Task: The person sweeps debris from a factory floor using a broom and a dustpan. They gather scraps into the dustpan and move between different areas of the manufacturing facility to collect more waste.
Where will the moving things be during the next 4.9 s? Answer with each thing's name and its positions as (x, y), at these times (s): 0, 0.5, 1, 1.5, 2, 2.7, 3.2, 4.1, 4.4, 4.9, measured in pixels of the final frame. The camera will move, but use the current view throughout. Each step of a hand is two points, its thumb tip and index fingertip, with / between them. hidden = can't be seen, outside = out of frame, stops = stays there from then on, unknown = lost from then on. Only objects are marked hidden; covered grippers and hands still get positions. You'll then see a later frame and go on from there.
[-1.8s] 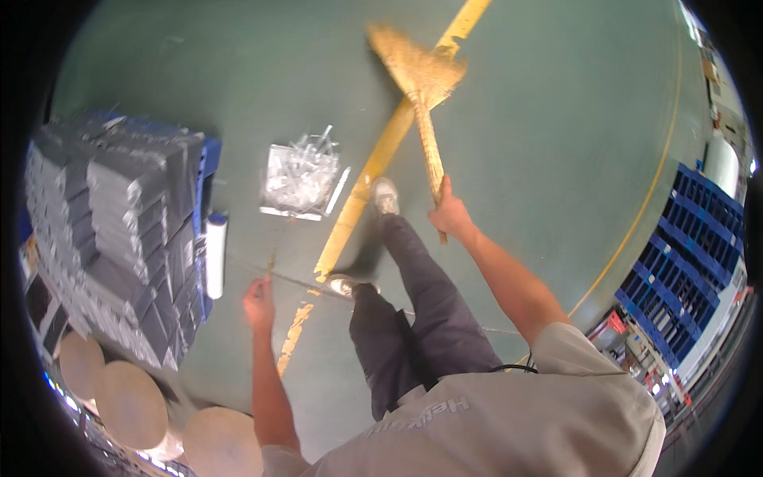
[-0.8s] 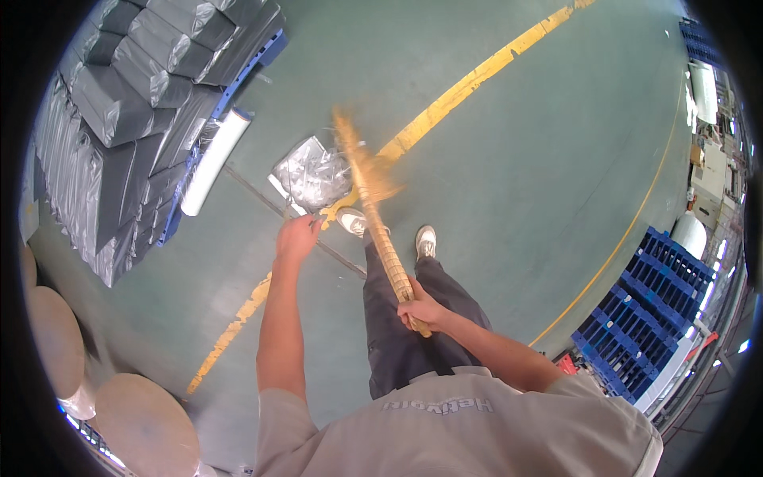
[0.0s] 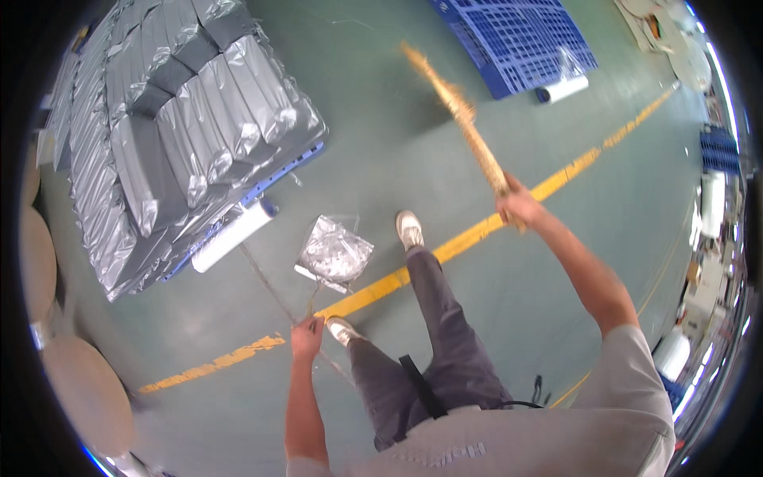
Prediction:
straw broom: (463, 119) (382, 87) (380, 208) (356, 247) (353, 245) (360, 244) (334, 240) (384, 282) (408, 262) (378, 343)
long-handled metal dustpan: (333, 259) (346, 239) (343, 275) (342, 320) (343, 322) (345, 324) (341, 326) (344, 341) (340, 343) (331, 341)
pile of clear plastic scraps: (336, 250) (347, 248) (350, 259) (352, 281) (353, 283) (355, 282) (351, 279) (348, 295) (346, 294) (335, 303)
left hand: (322, 319)/(316, 325) (346, 318)/(344, 332) (360, 335)/(361, 341) (362, 353)/(364, 355) (369, 359)/(371, 360) (369, 354)/(372, 355) (367, 356)/(372, 358) (359, 359)/(359, 361) (355, 370)/(353, 372) (356, 351)/(352, 353)
right hand: (497, 205)/(495, 176) (451, 149)/(444, 126) (507, 265)/(480, 230) (466, 281)/(438, 247) (460, 260)/(427, 237) (451, 275)/(427, 244) (423, 263)/(400, 229) (489, 297)/(460, 270) (528, 308)/(509, 275) (454, 392)/(446, 362)

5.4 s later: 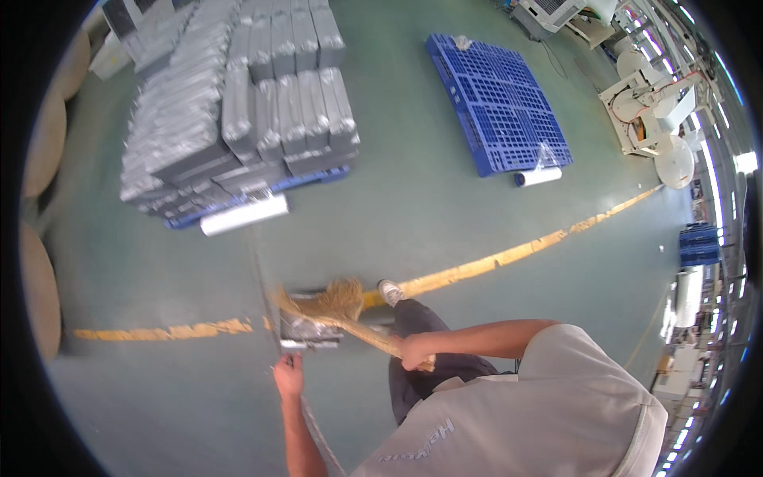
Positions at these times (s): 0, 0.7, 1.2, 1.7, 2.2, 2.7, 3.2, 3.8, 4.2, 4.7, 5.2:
straw broom: (343, 320) (131, 288) (83, 226) (80, 134) (132, 50) outside outside outside outside outside outside
long-handled metal dustpan: (308, 329) (129, 317) (76, 245) (73, 147) (125, 47) outside outside outside outside outside outside
pile of clear plastic scraps: (310, 327) (136, 317) (81, 247) (73, 144) (126, 45) outside outside outside outside outside outside
left hand: (297, 354)/(293, 361) (125, 333)/(134, 340) (69, 248)/(74, 257) (70, 148)/(71, 155) (122, 48)/(122, 53) outside outside outside outside outside outside
right hand: (409, 366)/(397, 340) (177, 283)/(173, 269) (97, 224)/(105, 220) (87, 138)/(93, 136) (119, 68)/(130, 65) (168, 4)/(178, 3) outside outside outside outside outside

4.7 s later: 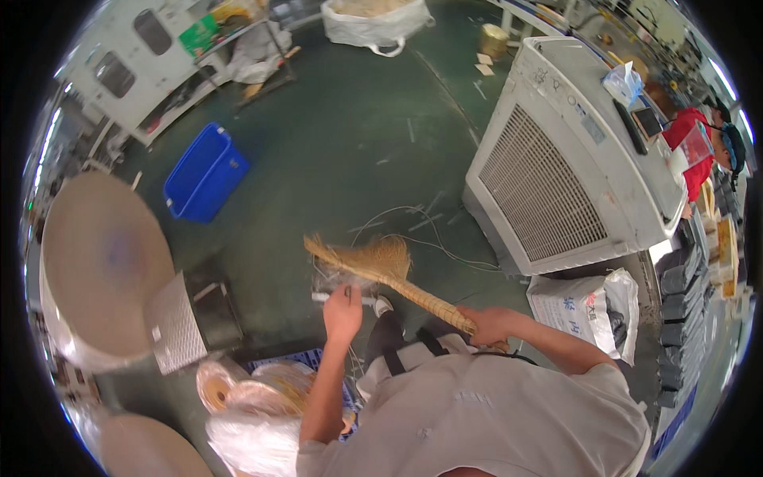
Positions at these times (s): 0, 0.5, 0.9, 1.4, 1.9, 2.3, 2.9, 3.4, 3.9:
straw broom: (391, 278) (414, 81) (442, 39) (534, 12) (561, 47) (550, 50) (473, 39) (357, 64) (321, 105)
long-handled metal dustpan: (340, 283) (384, 60) (427, 15) outside (569, 42) (577, 50) (543, 4) (415, 51) (382, 102)
pile of clear plastic scraps: (341, 278) (386, 62) (470, 17) outside (567, 52) (566, 52) hidden hidden hidden
left hand: (359, 282)/(352, 285) (385, 63)/(381, 71) (433, 10)/(431, 17) outside (520, 36)/(522, 37) (512, 32)/(514, 32) outside/(573, 2) (481, 36)/(472, 35) (388, 103)/(393, 103)
right hand: (477, 339)/(464, 305) (444, 131)/(449, 122) (440, 64)/(454, 68) (497, 23)/(517, 31) (518, 35)/(533, 48) (491, 26)/(508, 35) (408, 20)/(418, 29) (353, 20)/(345, 33) (326, 64)/(321, 75)

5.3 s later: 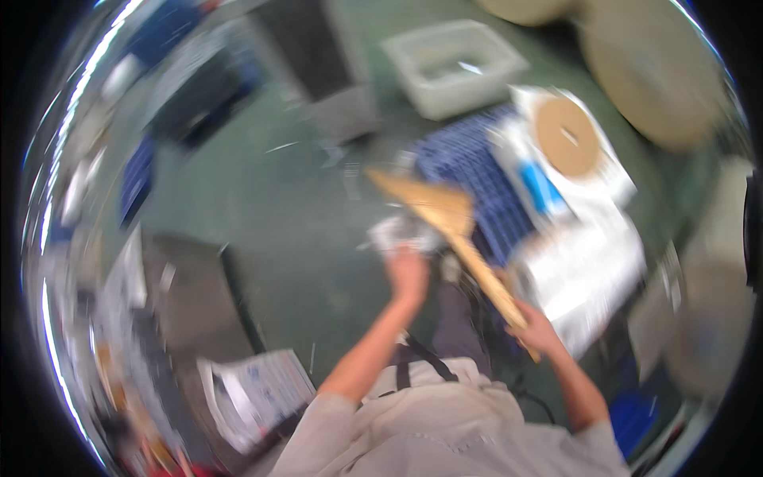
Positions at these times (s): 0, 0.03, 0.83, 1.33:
straw broom: (455, 236) (459, 222) (504, 180) hidden
left hand: (413, 246)/(420, 254) (429, 234)/(436, 243) (329, 275)/(331, 279) (235, 318)/(237, 325)
right hand: (512, 335)/(516, 304) (518, 323)/(521, 292) (525, 191)/(525, 175) (290, 176)/(285, 168)

